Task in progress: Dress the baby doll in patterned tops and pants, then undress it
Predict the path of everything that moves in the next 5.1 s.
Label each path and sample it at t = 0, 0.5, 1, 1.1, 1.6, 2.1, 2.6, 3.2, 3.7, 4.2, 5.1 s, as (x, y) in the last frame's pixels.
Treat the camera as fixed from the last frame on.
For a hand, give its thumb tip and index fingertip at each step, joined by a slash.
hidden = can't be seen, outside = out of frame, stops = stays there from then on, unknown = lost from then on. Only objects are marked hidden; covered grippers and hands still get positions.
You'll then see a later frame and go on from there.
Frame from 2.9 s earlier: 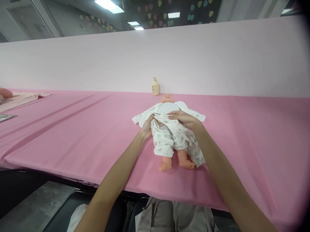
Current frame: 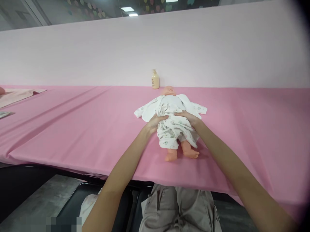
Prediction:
white patterned baby pants: (174, 130) (174, 129) (173, 129) (173, 129) (173, 128) (171, 128) (169, 127) (170, 128) (169, 128) (170, 126) (169, 125)
left hand: (171, 117)/(171, 110) (175, 124)/(176, 116) (171, 117)/(174, 115) (171, 116)/(174, 115) (170, 119)/(174, 119) (171, 120)/(174, 121) (169, 116)/(174, 119) (169, 120)/(173, 120) (169, 123)/(171, 119) (170, 121)/(172, 117) (170, 120)/(164, 105)
right hand: (174, 114)/(171, 113) (172, 112)/(169, 113) (173, 112)/(170, 112) (173, 111)/(169, 111) (171, 119)/(167, 114) (170, 115)/(166, 113) (171, 120)/(165, 115) (172, 117)/(167, 113) (174, 122)/(168, 113) (174, 115)/(169, 111) (172, 120)/(167, 107)

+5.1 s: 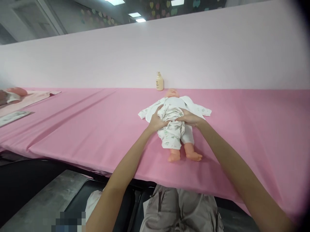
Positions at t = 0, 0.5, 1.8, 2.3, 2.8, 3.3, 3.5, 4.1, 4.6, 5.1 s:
white patterned baby pants: (171, 126) (173, 132) (166, 130) (168, 134) (170, 134) (168, 130) (168, 130) (170, 130) (173, 130) (172, 129)
left hand: (173, 121)/(167, 106) (171, 122)/(172, 115) (164, 121)/(165, 118) (168, 120)/(164, 122) (172, 122)/(169, 121) (167, 115)/(165, 108) (165, 113)/(165, 105) (170, 116)/(173, 108) (167, 117)/(169, 99) (169, 117)/(173, 106)
right hand: (175, 121)/(170, 109) (176, 126)/(173, 124) (181, 132)/(175, 125) (176, 121)/(174, 109) (176, 114)/(177, 105) (174, 119)/(168, 108) (165, 124)/(164, 108) (169, 121)/(167, 113) (172, 121)/(172, 118) (173, 123)/(170, 117)

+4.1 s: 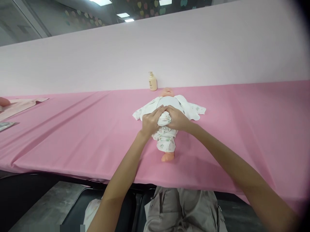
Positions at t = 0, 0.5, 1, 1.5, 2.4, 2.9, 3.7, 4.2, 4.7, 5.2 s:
baby doll: (167, 115) (167, 116) (168, 116) (168, 116) (169, 117) (170, 116) (170, 116) (170, 116) (173, 117) (175, 116)
white patterned baby pants: (165, 130) (168, 130) (168, 129) (168, 131) (176, 131) (177, 130) (178, 130) (179, 126) (180, 125) (187, 132)
left hand: (164, 117)/(166, 108) (161, 117)/(162, 99) (164, 117)/(166, 106) (161, 119)/(164, 112) (175, 121)/(174, 113) (172, 120)/(179, 113) (182, 126)/(181, 118) (187, 129)/(189, 125) (213, 136)/(212, 136) (189, 119)/(191, 113)
right hand: (164, 121)/(161, 114) (167, 122)/(166, 118) (167, 123)/(164, 118) (170, 128)/(166, 125) (177, 121)/(176, 120) (178, 118)/(174, 117) (182, 122)/(180, 118) (192, 123)/(184, 118) (200, 123)/(187, 115) (189, 109)/(196, 114)

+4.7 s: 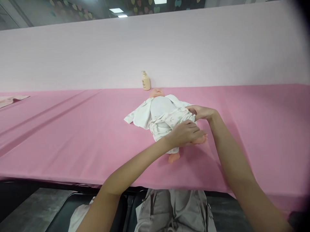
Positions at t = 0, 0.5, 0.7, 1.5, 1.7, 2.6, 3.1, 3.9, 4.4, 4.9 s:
white patterned baby pants: (171, 126) (179, 133) (179, 134) (175, 131) (175, 130) (173, 129) (169, 132) (164, 136) (164, 133) (165, 131)
left hand: (202, 137)/(202, 136) (179, 120)/(182, 114) (169, 118)/(169, 119) (153, 113)/(150, 118) (156, 112)/(152, 119) (152, 112)/(151, 116) unknown
right hand: (191, 124)/(178, 116) (180, 110)/(187, 115) (174, 117)/(181, 117) (177, 112)/(179, 114) (176, 109)/(179, 112) (180, 112)/(181, 112) unknown

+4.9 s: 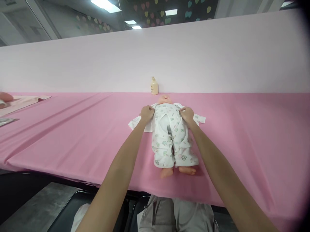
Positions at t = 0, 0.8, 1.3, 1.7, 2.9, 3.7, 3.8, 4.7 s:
white patterned baby pants: (171, 136) (172, 136) (174, 140) (172, 142) stops
left hand: (152, 110)/(153, 110) (166, 109)/(164, 107) (170, 115)/(165, 120) (155, 110)/(155, 109) (167, 115)/(168, 111) (164, 105)/(163, 107) (163, 102)/(162, 104) (164, 103)/(165, 104)
right hand: (180, 111)/(179, 111) (177, 109)/(176, 113) (171, 114)/(179, 117) (187, 113)/(189, 113) unknown

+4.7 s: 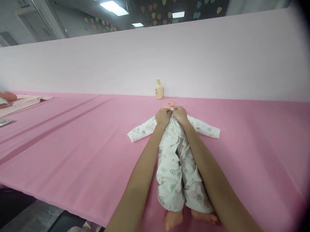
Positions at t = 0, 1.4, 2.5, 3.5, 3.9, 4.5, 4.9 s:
left hand: (171, 111)/(172, 112) (167, 111)/(170, 110) (169, 112)/(170, 108) (176, 117)/(178, 110) (175, 116)/(173, 110) stops
right hand: (174, 111)/(170, 111) (172, 111)/(170, 111) (172, 109)/(174, 112) (180, 113)/(177, 108) (179, 114)/(175, 110) (178, 114)/(175, 109) (181, 115)/(174, 108)

